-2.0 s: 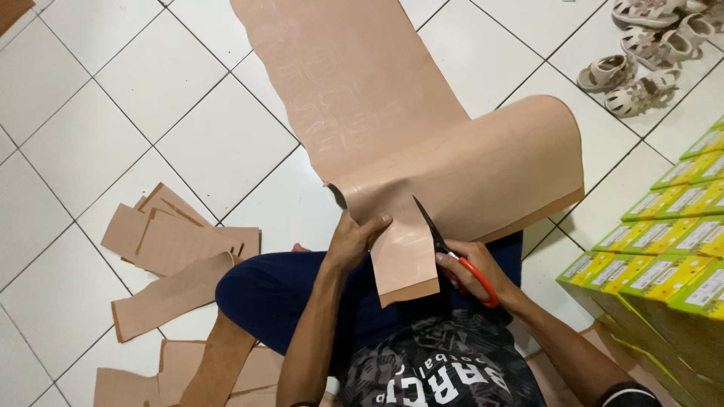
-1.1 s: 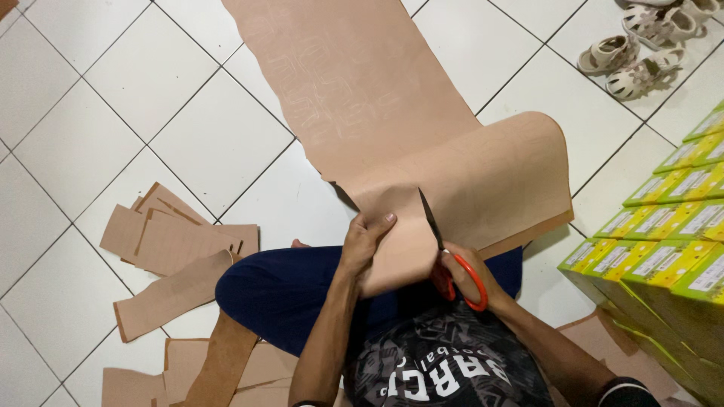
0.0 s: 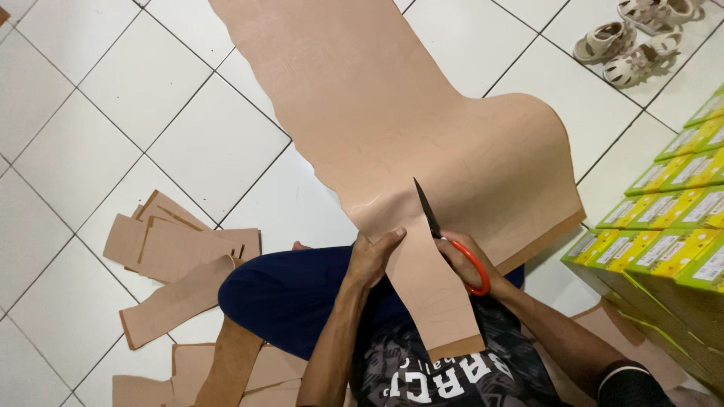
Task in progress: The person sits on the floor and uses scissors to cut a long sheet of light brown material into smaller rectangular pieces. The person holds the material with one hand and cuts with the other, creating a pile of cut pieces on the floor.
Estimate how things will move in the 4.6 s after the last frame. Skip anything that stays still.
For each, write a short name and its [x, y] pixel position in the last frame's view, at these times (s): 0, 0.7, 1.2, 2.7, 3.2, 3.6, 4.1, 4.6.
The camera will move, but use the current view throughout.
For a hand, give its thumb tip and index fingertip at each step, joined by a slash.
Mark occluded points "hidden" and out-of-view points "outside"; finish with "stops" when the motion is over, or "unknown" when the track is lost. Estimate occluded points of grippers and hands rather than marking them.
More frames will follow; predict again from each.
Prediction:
red-handled scissors: [442, 237] [389, 260] [369, 314] [335, 363] [347, 343] [357, 311] [351, 292] [340, 291]
long light brown sheet: [419, 141] [363, 164] [346, 204] [311, 257] [321, 260] [335, 218] [322, 217] [313, 209]
left hand: [400, 231]/[397, 212] [335, 244]/[334, 225] [306, 270]/[308, 250] [251, 331]/[255, 297] [268, 326]/[276, 293] [303, 287]/[305, 291] [271, 270]/[266, 255] [264, 266]/[264, 261]
right hand: [436, 239]/[431, 254] [380, 261]/[380, 275] [363, 321]/[359, 330] [327, 369]/[330, 377] [340, 347]/[334, 351] [339, 319]/[331, 314] [341, 294]/[336, 292] [331, 294]/[336, 308]

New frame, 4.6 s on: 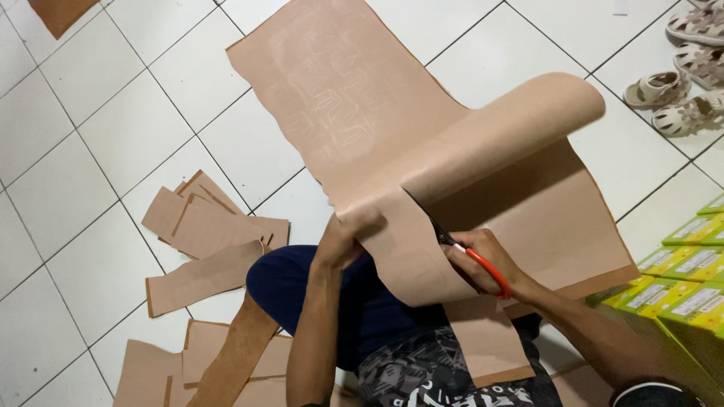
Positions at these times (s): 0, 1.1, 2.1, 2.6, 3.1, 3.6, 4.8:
red-handled scissors: [455, 244] [475, 200] [438, 185] [444, 184] [426, 192] [404, 206] [395, 216]
long light brown sheet: [436, 153] [452, 111] [426, 108] [429, 115] [412, 119] [390, 135] [391, 153]
left hand: [373, 207]/[370, 205] [400, 173]/[398, 162] [383, 165]/[382, 159] [383, 167]/[383, 156] [372, 178]/[370, 165] [347, 187]/[350, 178] [342, 186]/[343, 178]
right hand: [445, 246]/[446, 263] [456, 192]/[471, 214] [431, 183]/[436, 204] [434, 185]/[450, 207] [414, 190]/[429, 212] [390, 203]/[406, 223] [384, 209]/[400, 229]

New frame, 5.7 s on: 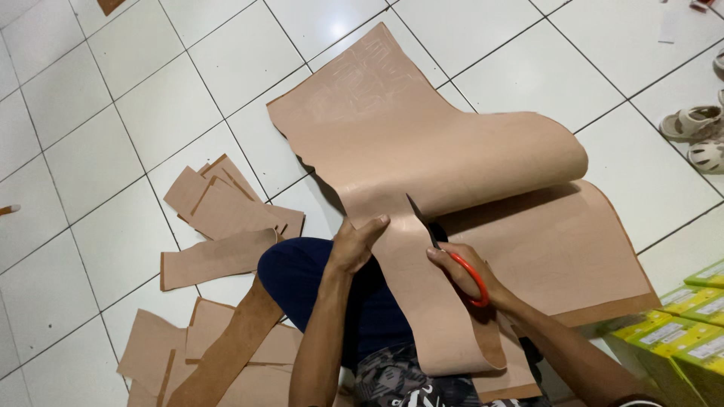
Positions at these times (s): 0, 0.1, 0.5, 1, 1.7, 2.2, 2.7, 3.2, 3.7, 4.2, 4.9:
red-handled scissors: [446, 251] [445, 247] [446, 260] [467, 249] [462, 253] [456, 245] [458, 252] [459, 256] [492, 259] [530, 255] [478, 192]
long light brown sheet: [447, 167] [447, 161] [443, 173] [470, 159] [465, 154] [465, 174] [464, 181] [470, 179] [471, 180] [457, 228] [483, 244]
left hand: [384, 216]/[383, 201] [389, 221]/[385, 208] [376, 210]/[382, 207] [408, 221]/[407, 211] [384, 211]/[377, 195] [393, 227]/[391, 207] [395, 235]/[390, 213] [401, 245]/[395, 223] [395, 214]/[394, 206] [405, 352]/[384, 308] outside
right hand: [429, 249]/[439, 270] [429, 243]/[428, 264] [426, 251]/[447, 280] [454, 240]/[463, 267] [452, 247]/[464, 272] [451, 241]/[450, 266] [444, 245]/[452, 274] [444, 247]/[456, 276] [471, 261]/[471, 273] [494, 250]/[494, 256] [465, 143]/[458, 147]

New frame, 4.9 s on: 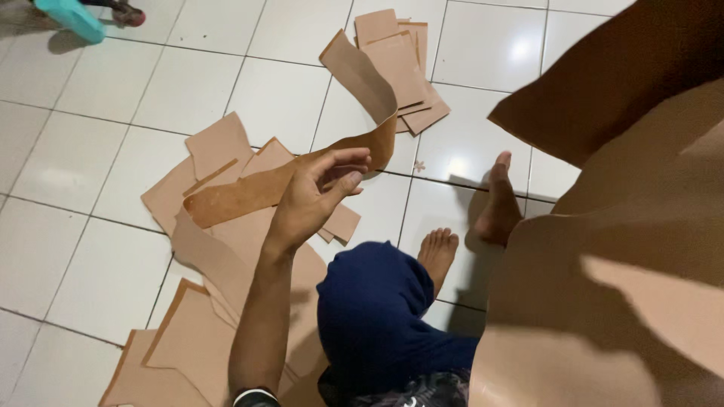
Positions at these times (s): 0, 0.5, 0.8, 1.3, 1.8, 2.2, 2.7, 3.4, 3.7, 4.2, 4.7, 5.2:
red-handled scissors: [669, 169] [715, 64] outside hidden hidden hidden hidden hidden hidden hidden hidden hidden
long light brown sheet: [622, 215] [656, 84] outside outside hidden hidden hidden hidden hidden hidden hidden hidden
left hand: [363, 173]/[368, 147] outside outside unknown
right hand: [714, 117]/[693, 123] outside outside/[672, 2] unknown

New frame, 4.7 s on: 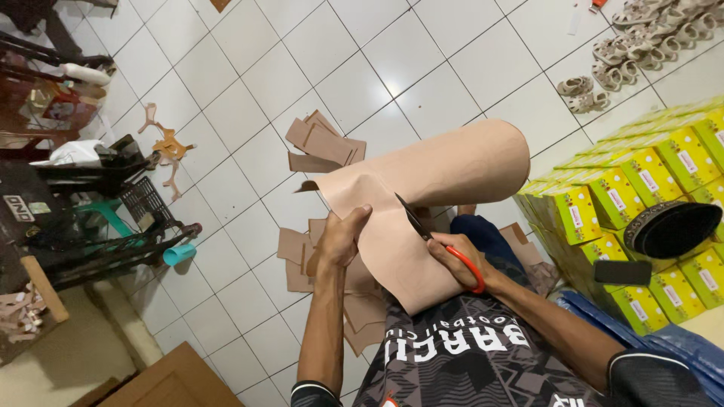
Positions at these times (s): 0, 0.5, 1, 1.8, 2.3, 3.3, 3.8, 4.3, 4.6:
red-handled scissors: [437, 242] [431, 239] [423, 239] [430, 246] [423, 247] [422, 247] [423, 236] [425, 246] [415, 246]
long light brown sheet: [424, 175] [405, 166] [390, 172] [403, 187] [387, 161] [391, 167] [399, 153] [395, 168] [368, 144]
left hand: [365, 206]/[365, 191] [371, 219]/[366, 199] [358, 212]/[354, 198] [380, 230]/[376, 214] [360, 210]/[362, 206] [353, 213]/[353, 201] [366, 221]/[367, 206] [349, 207]/[352, 195] [346, 205]/[353, 202]
right hand: [428, 242]/[434, 258] [421, 239]/[431, 258] [421, 234]/[409, 253] [422, 245]/[424, 263] [419, 244]/[411, 259] [413, 247]/[419, 262] [419, 233]/[421, 256] [414, 248]/[421, 262] [412, 247]/[403, 254]

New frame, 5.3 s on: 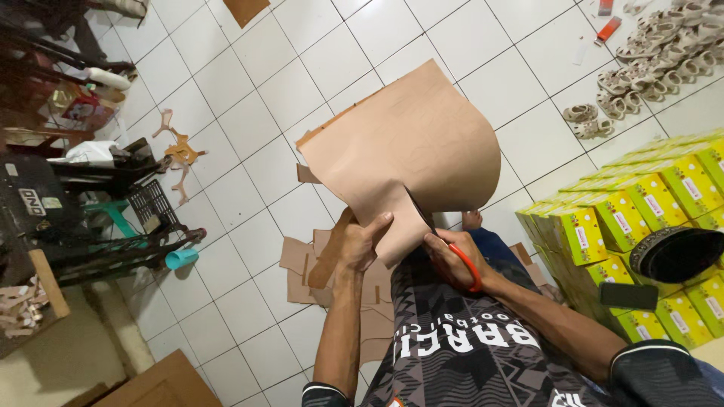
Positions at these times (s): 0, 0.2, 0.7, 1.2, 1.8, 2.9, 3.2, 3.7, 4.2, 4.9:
red-handled scissors: [440, 239] [439, 242] [434, 229] [435, 236] [439, 240] [451, 224] [460, 231] [462, 236] [465, 238] [490, 206]
long light brown sheet: [405, 147] [415, 147] [426, 134] [421, 157] [445, 158] [457, 164] [454, 173] [442, 179] [445, 188] [442, 188]
left hand: [386, 212]/[383, 199] [368, 199]/[370, 191] [381, 213]/[388, 211] [371, 213]/[371, 199] [385, 216]/[385, 200] [413, 219]/[415, 202] [416, 220]/[420, 206] [411, 220]/[415, 206] [422, 219]/[418, 204] [421, 204]/[421, 198]
right hand: [429, 235]/[430, 254] [427, 242]/[430, 258] [427, 225]/[424, 244] [424, 235]/[428, 252] [427, 239]/[428, 254] [448, 223]/[438, 238] [454, 223]/[448, 245] [458, 226]/[455, 248] [459, 231]/[452, 251] [473, 198]/[483, 199]

